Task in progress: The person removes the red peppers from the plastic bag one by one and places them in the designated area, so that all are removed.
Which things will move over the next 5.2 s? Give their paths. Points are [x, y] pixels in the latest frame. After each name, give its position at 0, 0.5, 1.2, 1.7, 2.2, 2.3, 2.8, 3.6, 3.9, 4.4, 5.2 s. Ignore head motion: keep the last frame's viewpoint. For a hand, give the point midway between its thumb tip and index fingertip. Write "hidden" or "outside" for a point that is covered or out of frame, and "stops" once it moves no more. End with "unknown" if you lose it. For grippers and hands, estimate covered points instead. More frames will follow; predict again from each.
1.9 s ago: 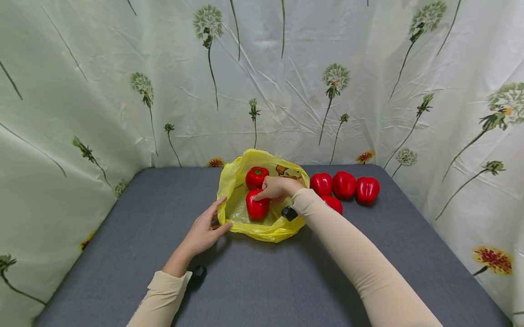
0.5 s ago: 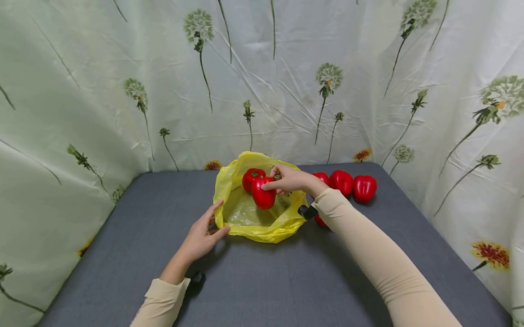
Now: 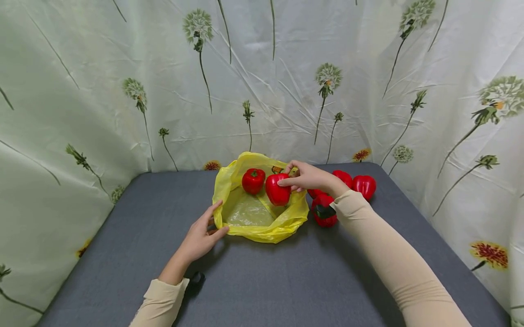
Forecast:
red bell pepper: [278, 190] [291, 186] [312, 184] [331, 188] [344, 194] [347, 195] [354, 202] [354, 213] [353, 213] stops
right hand: [281, 180] [296, 176] [318, 175] [337, 178] [350, 184] [352, 185] [358, 192] [358, 203] [356, 203] [354, 202] [355, 198]

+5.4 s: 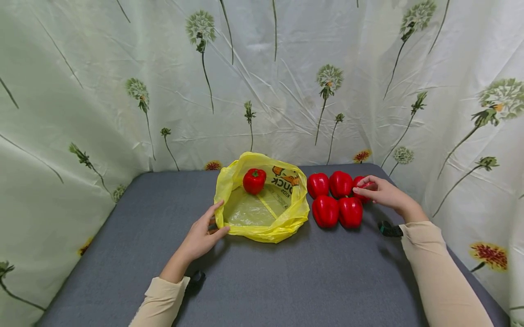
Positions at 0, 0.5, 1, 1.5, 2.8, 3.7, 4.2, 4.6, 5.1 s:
red bell pepper: [255, 181] [255, 181] [255, 181] [255, 181] [251, 180] [245, 182] [244, 183] [243, 184] [244, 187]
right hand: [354, 190] [318, 179] [275, 181] [258, 182] [252, 181] [246, 182] stops

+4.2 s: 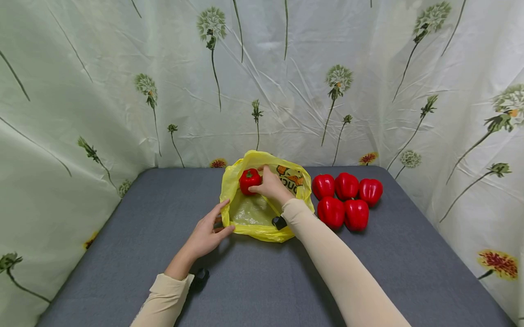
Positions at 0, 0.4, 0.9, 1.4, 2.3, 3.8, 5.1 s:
red bell pepper: [250, 182] [249, 183] [250, 186] [251, 188] [261, 190] [269, 188] [309, 178]
right hand: [251, 179] [249, 179] [250, 182] [253, 184] [258, 183] [268, 179] [309, 167]

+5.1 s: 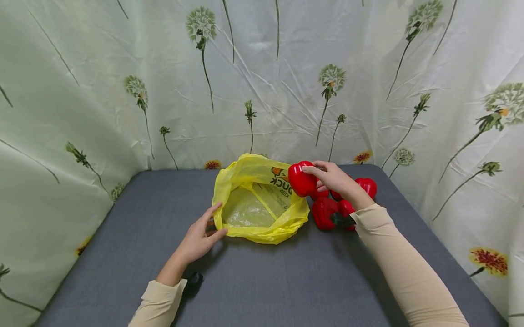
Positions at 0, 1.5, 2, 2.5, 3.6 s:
red bell pepper: [303, 179] [354, 187] [367, 193] [376, 199] hidden
right hand: [303, 168] [356, 178] [368, 183] [380, 192] unknown

